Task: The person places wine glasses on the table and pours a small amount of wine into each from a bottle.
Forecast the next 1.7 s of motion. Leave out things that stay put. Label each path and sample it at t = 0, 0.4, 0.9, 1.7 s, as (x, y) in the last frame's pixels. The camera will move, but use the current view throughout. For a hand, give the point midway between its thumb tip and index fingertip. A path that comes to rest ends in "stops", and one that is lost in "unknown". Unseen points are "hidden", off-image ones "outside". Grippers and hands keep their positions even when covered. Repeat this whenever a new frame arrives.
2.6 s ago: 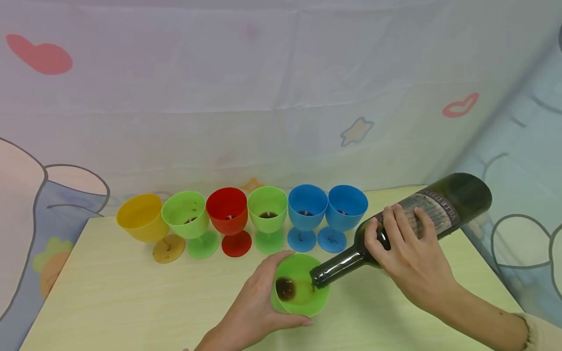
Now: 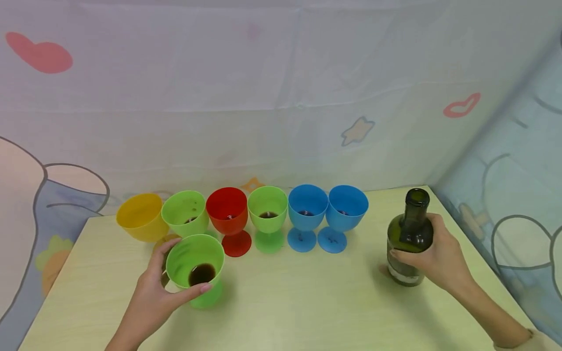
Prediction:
green plastic wine glass: (198, 269) (157, 274) (84, 267) (91, 241)
dark green wine bottle: (409, 243) (412, 240) (413, 235) (402, 209)
left hand: (199, 255) (154, 256) (83, 247) (84, 225)
right hand: (397, 230) (403, 227) (407, 221) (398, 196)

